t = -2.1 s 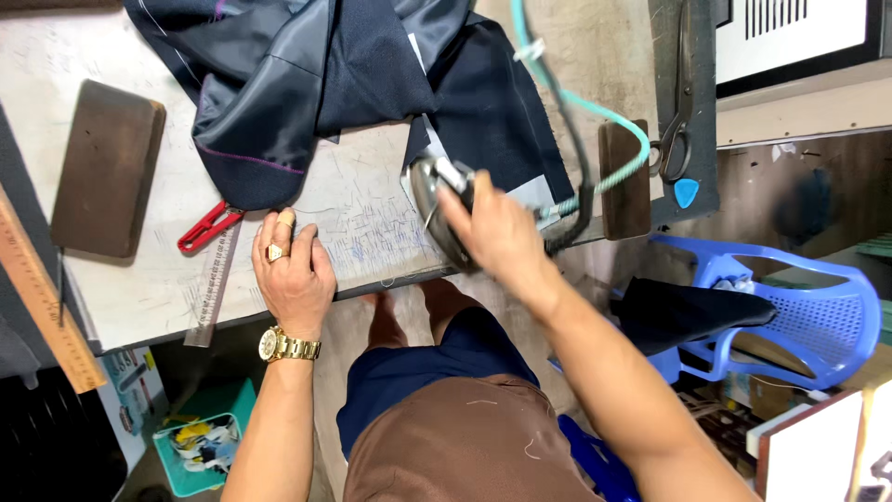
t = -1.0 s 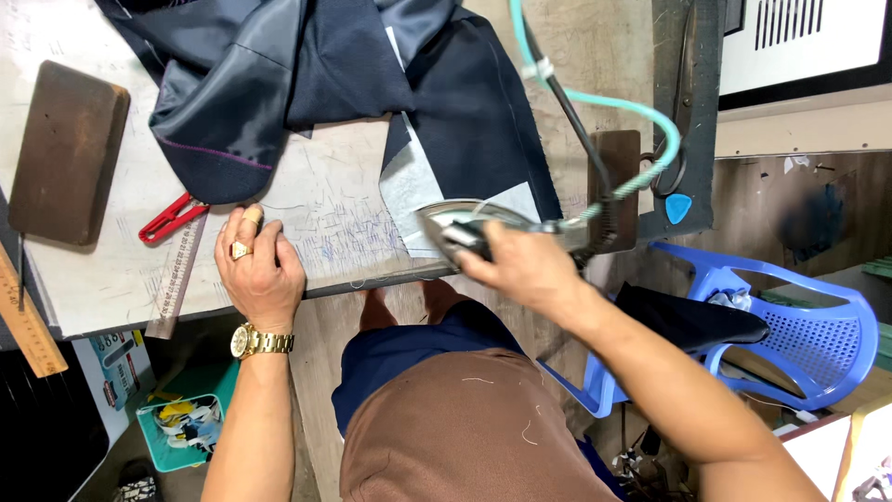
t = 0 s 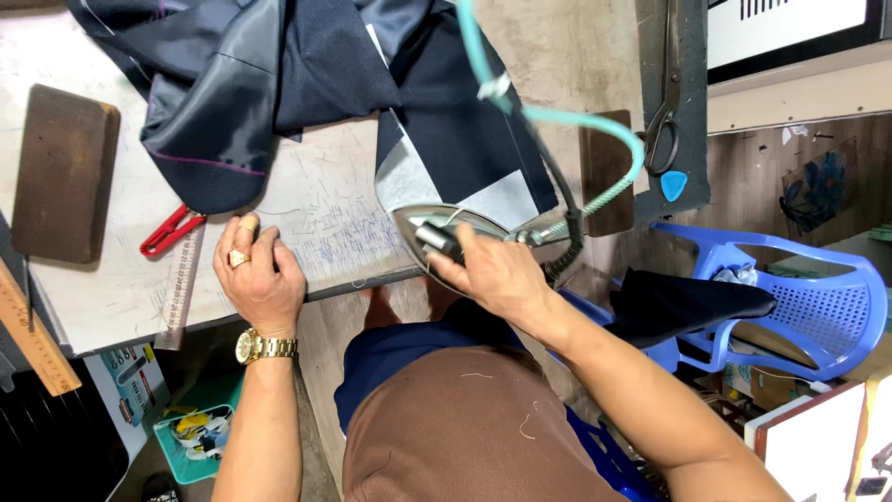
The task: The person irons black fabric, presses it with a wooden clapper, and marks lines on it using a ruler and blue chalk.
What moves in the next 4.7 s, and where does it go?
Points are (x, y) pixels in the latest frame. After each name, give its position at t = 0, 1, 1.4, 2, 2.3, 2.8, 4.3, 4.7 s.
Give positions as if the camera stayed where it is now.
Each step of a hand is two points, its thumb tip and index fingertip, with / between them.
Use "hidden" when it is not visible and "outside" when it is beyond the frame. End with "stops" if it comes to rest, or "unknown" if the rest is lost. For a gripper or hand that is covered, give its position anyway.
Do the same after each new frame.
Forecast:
steam iron: (457, 244) (606, 23) outside outside stops
dark navy jacket fabric: (341, 77) (341, 77) (341, 77) (341, 77) (341, 77) (341, 77) (341, 77) (382, 54)
narrow dark wooden clapper: (606, 173) (606, 173) (606, 173) (577, 160) (423, 176) (574, 157) (588, 168) (588, 168)
left hand: (274, 238)/(277, 232) (270, 242)/(278, 233) (272, 241)/(278, 231) (274, 238)/(277, 232) (276, 240)/(279, 233) (323, 218)/(325, 208) (272, 256)/(266, 240) (307, 168)/(313, 149)
right hand: (430, 258)/(461, 250) outside outside (548, 180)/(575, 159) (405, 205)/(426, 176) (554, 179)/(578, 159) (509, 184)/(518, 181) (397, 211)/(397, 195)

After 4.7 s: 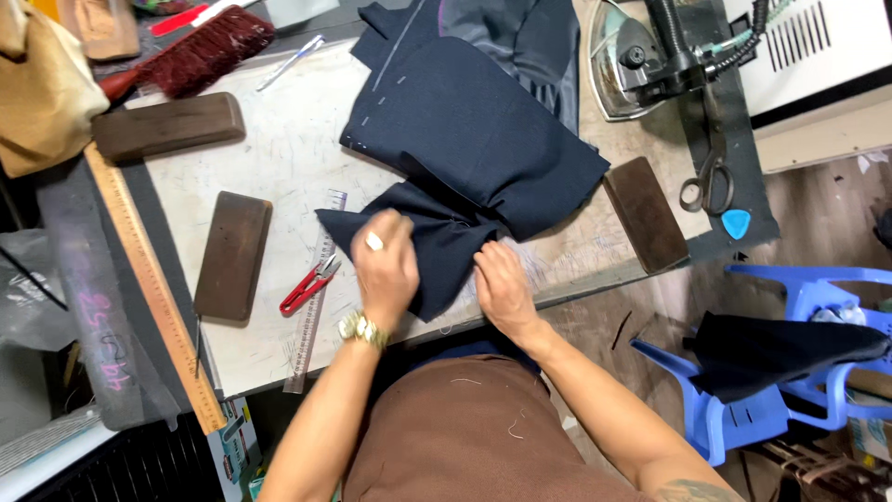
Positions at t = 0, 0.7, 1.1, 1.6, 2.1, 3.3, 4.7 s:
dark navy jacket fabric: (467, 146) (461, 121) (432, 126) (430, 139) (422, 146) (444, 131) (436, 140)
left hand: (406, 235)/(411, 220) (391, 168)/(389, 146) (380, 231)/(358, 198) (400, 251)/(387, 223) (402, 246)/(385, 219) (422, 175)/(414, 149) (417, 241)/(429, 220)
right hand: (476, 265)/(475, 251) (465, 258)/(466, 247) (433, 280)/(428, 255) (445, 287)/(441, 269) (419, 197)/(418, 190) (467, 156)/(472, 141) (424, 275)/(427, 257)

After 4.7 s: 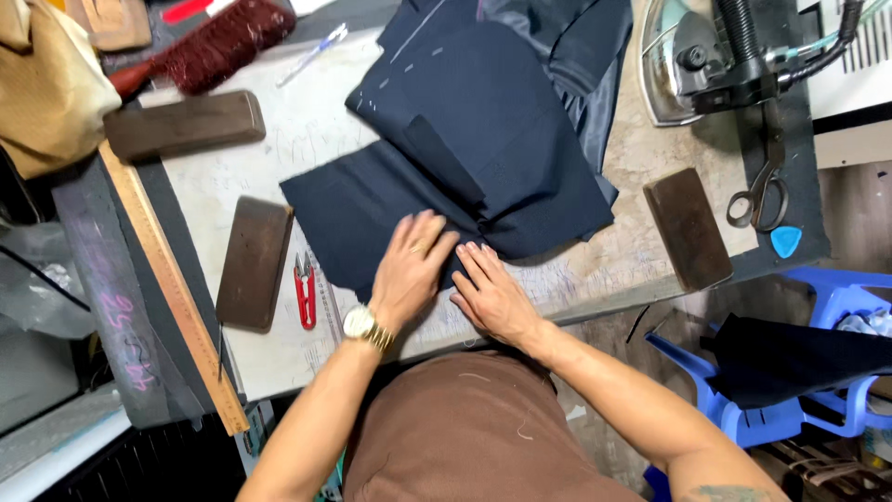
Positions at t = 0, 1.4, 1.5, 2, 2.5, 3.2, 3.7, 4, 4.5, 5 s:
steam iron: (701, 61) (701, 61) (701, 61) (701, 61) (740, 112) (469, 289) (460, 286) (456, 282) (527, 352) (739, 123)
wide dark wooden clapper: (254, 264) (255, 248) (241, 253) (437, 254) (406, 226) (389, 210) (388, 209) (389, 210) (422, 239) (373, 269)
left hand: (443, 255)/(457, 234) (285, 278)/(242, 250) (277, 274)/(232, 255) (442, 286)/(426, 259) (408, 260)/(398, 229) (395, 242)/(379, 212) (384, 238)/(376, 214) (380, 235)/(378, 213) (418, 279)/(412, 243) (403, 287)/(368, 271)
right hand: (449, 291)/(454, 272) (488, 283)/(483, 270) (546, 223)/(548, 209) (708, 89)/(716, 53) (753, 74)/(759, 89) (466, 274)/(490, 294) (460, 271)/(484, 290) (452, 262)/(478, 276) (518, 329)/(539, 328) (774, 61)/(777, 90)

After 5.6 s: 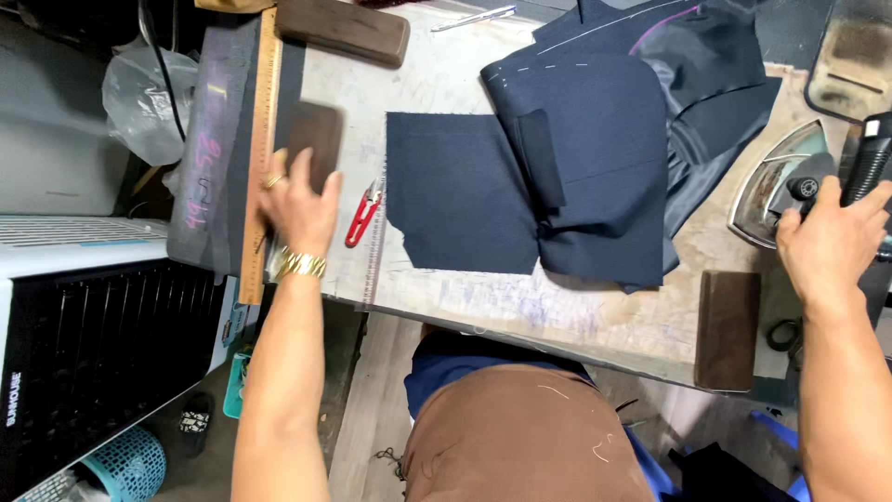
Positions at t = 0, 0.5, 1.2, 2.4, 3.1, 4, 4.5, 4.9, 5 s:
wide dark wooden clapper: (312, 151) (328, 171) stops
clear plastic ruler: (375, 251) (375, 251) (379, 274) (486, 306) (505, 260) (508, 257) (508, 257) (507, 258) (501, 260)
blue triangular tailor's chalk: (811, 379) (811, 379) (792, 382) (809, 324) (543, 266) (548, 252) (544, 252) stops
left hand: (339, 175)/(310, 149) (331, 244)/(329, 246) (360, 345)/(355, 338) (475, 340)/(474, 329) (513, 313)/(500, 296) stops
right hand: (795, 212)/(831, 184) (789, 353)/(804, 348) (831, 356)/(833, 347) (791, 329)/(795, 340) (544, 273)/(556, 265) (549, 258)/(540, 248) (544, 259)/(539, 251) stops

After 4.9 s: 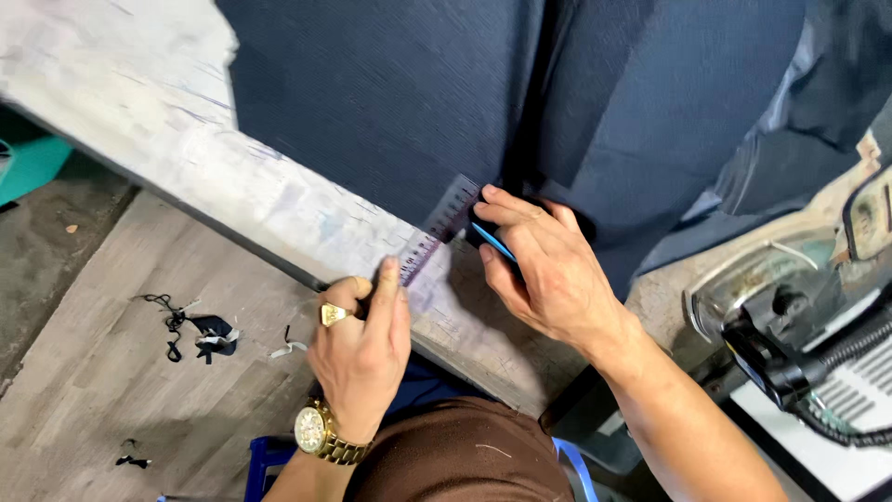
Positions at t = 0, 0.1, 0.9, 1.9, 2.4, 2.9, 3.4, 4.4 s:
clear plastic ruler: (435, 233) (428, 231) (248, 138) (250, 133) (179, 85) (60, 62) (286, 99) (299, 101)
blue triangular tailor's chalk: (493, 241) (492, 243) (389, 33) (287, 36) hidden hidden hidden (480, 251)
left hand: (398, 289)/(387, 259) (392, 289)/(383, 259) (214, 213)/(202, 163) (211, 207)/(203, 163) (176, 135)/(85, 84) (121, 89)/(133, 83) (342, 166)/(329, 127) (358, 179)/(355, 136)
right hand: (486, 249)/(491, 241) (483, 250)/(490, 241) (382, 46)/(379, 44) (302, 52)/(306, 30) (521, 157)/(539, 113) unknown

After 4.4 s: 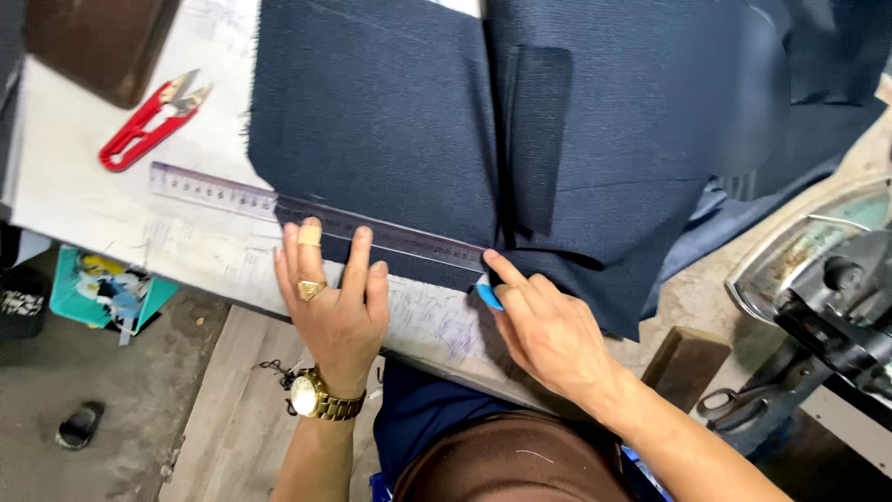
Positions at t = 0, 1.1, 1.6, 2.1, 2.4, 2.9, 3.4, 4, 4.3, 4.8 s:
clear plastic ruler: (321, 218) (313, 214) (318, 211) (310, 222) (251, 267) (433, 301) (436, 299) stops
blue triangular tailor's chalk: (489, 296) (483, 305) (497, 288) (488, 321) (444, 381) (519, 265) (499, 250) (487, 247) (481, 242) (477, 236)
left hand: (378, 260)/(367, 230) (366, 257)/(360, 227) (369, 256)/(362, 228) (367, 267)/(354, 256) (310, 295)/(233, 287) (397, 376)/(395, 338) (411, 370)/(403, 337) stops
right hand: (498, 301)/(502, 297) (499, 314)/(500, 307) (509, 302)/(511, 291) (490, 332)/(491, 314) (453, 388)/(448, 364) (521, 276)/(517, 270) (506, 265)/(508, 254) (498, 262)/(498, 249) (494, 256)/(496, 242) (493, 250)/(496, 229)

